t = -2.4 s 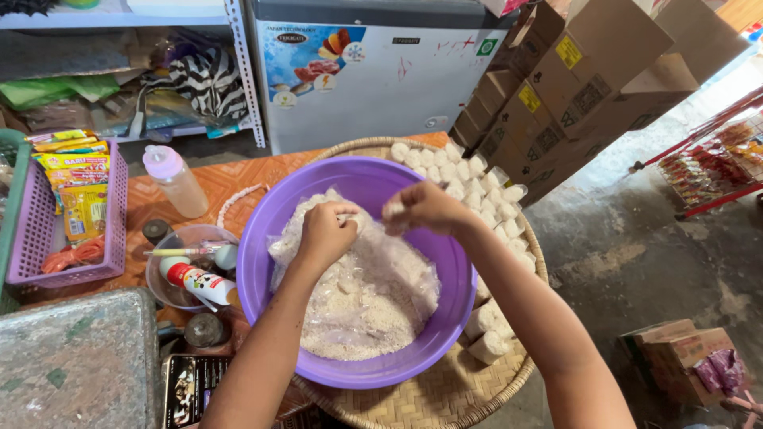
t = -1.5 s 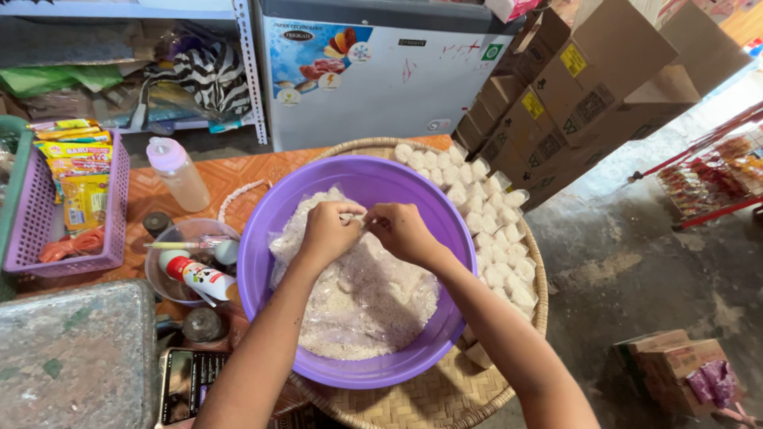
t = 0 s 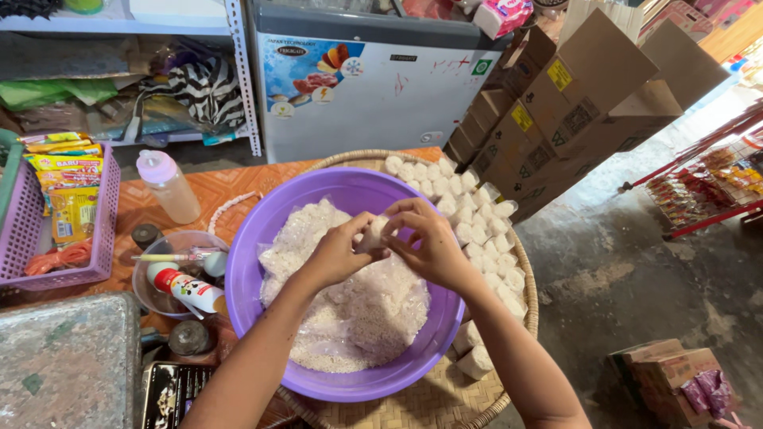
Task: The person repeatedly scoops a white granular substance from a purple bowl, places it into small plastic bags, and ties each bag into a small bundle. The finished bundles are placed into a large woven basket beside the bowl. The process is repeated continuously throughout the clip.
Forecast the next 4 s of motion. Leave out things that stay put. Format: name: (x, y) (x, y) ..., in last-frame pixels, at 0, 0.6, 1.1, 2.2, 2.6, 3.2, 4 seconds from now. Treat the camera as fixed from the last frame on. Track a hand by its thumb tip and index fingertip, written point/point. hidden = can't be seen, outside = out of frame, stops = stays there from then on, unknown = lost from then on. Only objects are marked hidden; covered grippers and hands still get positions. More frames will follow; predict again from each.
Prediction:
small clear plastic bag of rice: (373, 234) (377, 239) (384, 248) (415, 163) (412, 165) (407, 157) (407, 157)
left hand: (390, 256)/(378, 229) (388, 263)/(380, 244) (389, 276)/(386, 260) (350, 223)/(349, 198) (339, 214)/(337, 195) (319, 193)/(322, 220) (355, 224)/(359, 215)
right hand: (386, 241)/(386, 232) (389, 249)/(394, 243) (397, 261)/(398, 257) (421, 166)/(421, 165) (424, 164)/(418, 157) (380, 217)/(386, 225) (383, 228)/(382, 230)

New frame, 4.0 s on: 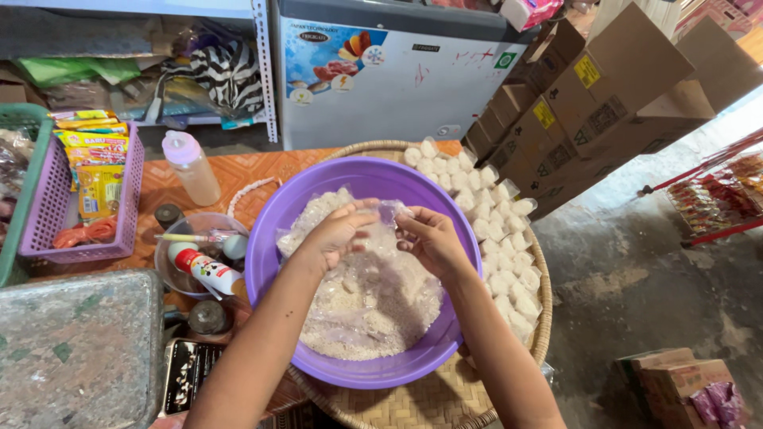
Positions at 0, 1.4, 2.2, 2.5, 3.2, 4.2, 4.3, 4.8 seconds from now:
small clear plastic bag of rice: (386, 219) (378, 213) (360, 202) (367, 203) (353, 210) (362, 222) stops
left hand: (374, 212)/(378, 203) (386, 222)/(378, 206) (352, 199)/(363, 192) (354, 195)/(364, 185) (343, 205)/(354, 202) (365, 226)/(370, 216) stops
right hand: (401, 217)/(400, 220) (394, 218)/(393, 217) (343, 340)/(324, 299) (373, 246)/(372, 226) (385, 217)/(382, 232) (406, 173)/(392, 175) (404, 177)/(392, 179) (381, 196)/(371, 198)

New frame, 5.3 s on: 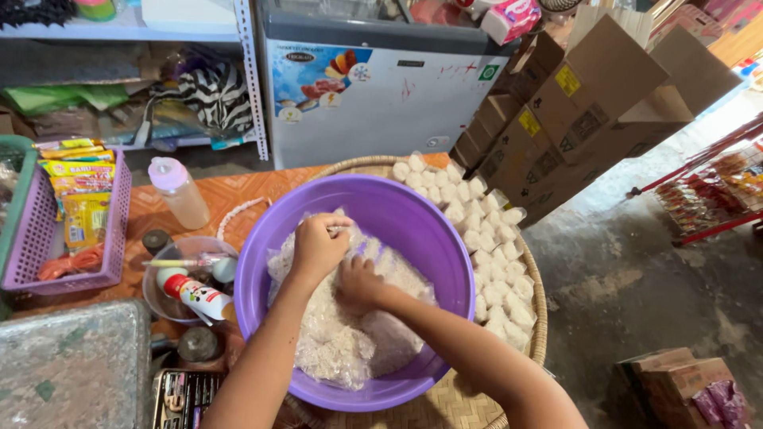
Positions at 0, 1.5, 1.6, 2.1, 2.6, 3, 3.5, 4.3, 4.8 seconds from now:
small clear plastic bag of rice: (342, 232) (349, 239) (348, 238) (352, 241) (353, 243) (352, 243) (350, 241) (362, 240) (361, 245)
left hand: (345, 234)/(350, 226) (356, 246)/(355, 235) (354, 246)/(355, 235) (350, 243)/(357, 231) (352, 245)/(359, 235) (351, 246)/(358, 235) (350, 241)/(358, 232) (369, 260)/(370, 244) (368, 267)/(369, 249)
right hand: (337, 292)/(349, 266) (371, 205)/(357, 207) (370, 222)/(358, 221) (463, 350)/(459, 373) (475, 418)/outside (438, 425)/(441, 414) (370, 233)/(367, 229) (376, 240)/(377, 228) (373, 254)/(373, 243)

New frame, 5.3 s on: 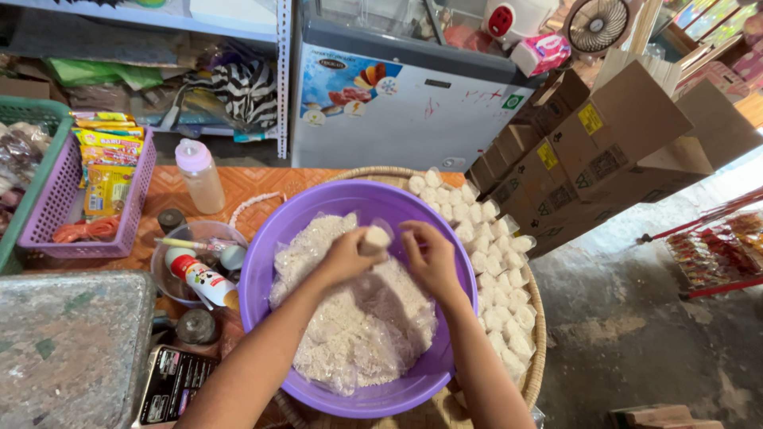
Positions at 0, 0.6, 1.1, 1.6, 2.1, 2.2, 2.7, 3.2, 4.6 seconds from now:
small clear plastic bag of rice: (374, 241) (361, 233) (366, 239) (368, 241) (387, 243) (397, 245) (540, 360) (523, 385) hidden
left hand: (387, 262)/(383, 244) (369, 250)/(376, 232) (372, 259)/(381, 239) (374, 262)/(383, 241) (391, 268)/(388, 258) (389, 266)/(385, 260) (380, 264)/(379, 269) (380, 254)/(382, 247) (349, 232)/(351, 217)
right hand: (399, 246)/(393, 239) (374, 279)/(369, 274) (386, 216)/(383, 213) (389, 223)/(385, 217) (406, 241)/(406, 236) (422, 246)/(422, 240) (553, 375)/(555, 368) (534, 397)/(532, 388) (377, 418)/(348, 378)

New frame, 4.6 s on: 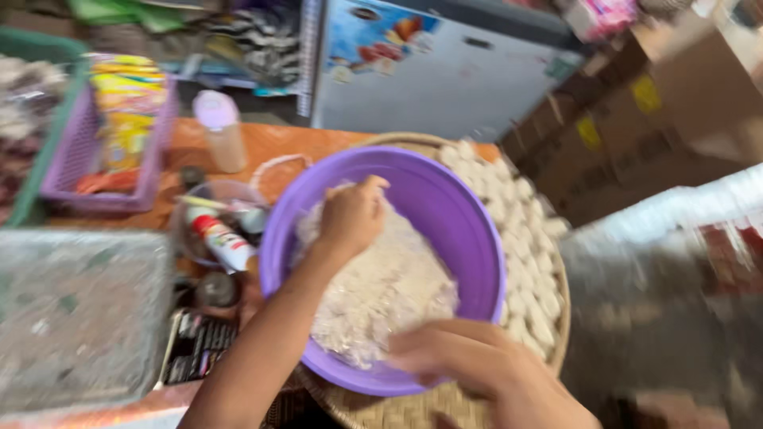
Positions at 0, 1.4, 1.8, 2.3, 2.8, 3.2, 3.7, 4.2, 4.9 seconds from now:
small clear plastic bag of rice: hidden (402, 214) (409, 216) (400, 219) (390, 217) (389, 220) (408, 247) (409, 235) (404, 230)
left hand: (383, 201)/(386, 185) (388, 197)/(389, 193) (403, 205)/(400, 203) (401, 208)/(399, 206) (386, 213)/(394, 210) (384, 213)/(392, 207) (397, 226)/(407, 221) (399, 236)/(408, 225) (406, 240)/(407, 226)
right hand: (420, 402)/(391, 358) (411, 221)/(411, 211) (413, 220)/(413, 205) (409, 214)/(410, 214) (412, 225)/(413, 226) (370, 271)/(371, 258) (455, 177)/(441, 180) (465, 175)/(451, 183) (437, 195)/(424, 204)

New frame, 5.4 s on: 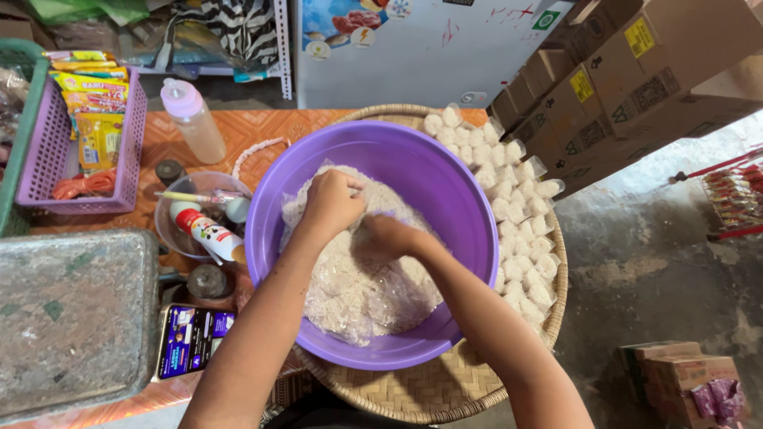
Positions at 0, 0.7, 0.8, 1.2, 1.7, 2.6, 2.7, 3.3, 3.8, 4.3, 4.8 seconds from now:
small clear plastic bag of rice: (360, 193) (375, 200) (376, 199) (373, 201) (374, 200) (380, 180) (380, 180) (519, 251) (531, 353) (529, 345) hidden
left hand: (359, 195)/(361, 185) (378, 203)/(376, 193) (379, 204)/(376, 195) (379, 205)/(376, 193) (377, 199)/(383, 189) (390, 204)/(388, 188) (391, 207)/(386, 189) (389, 204)/(390, 197) (388, 207)/(384, 209) (379, 188)/(380, 181) (371, 194)/(377, 186)
right hand: (369, 248)/(367, 231) (402, 169)/(390, 179) (400, 172)/(389, 180) (398, 173)/(385, 181) (399, 184)/(392, 180) (393, 187)/(394, 180) (395, 185)/(396, 181) (532, 262)/(541, 261) (543, 370)/(546, 365) (543, 341)/(549, 327) (394, 275)/(396, 258)

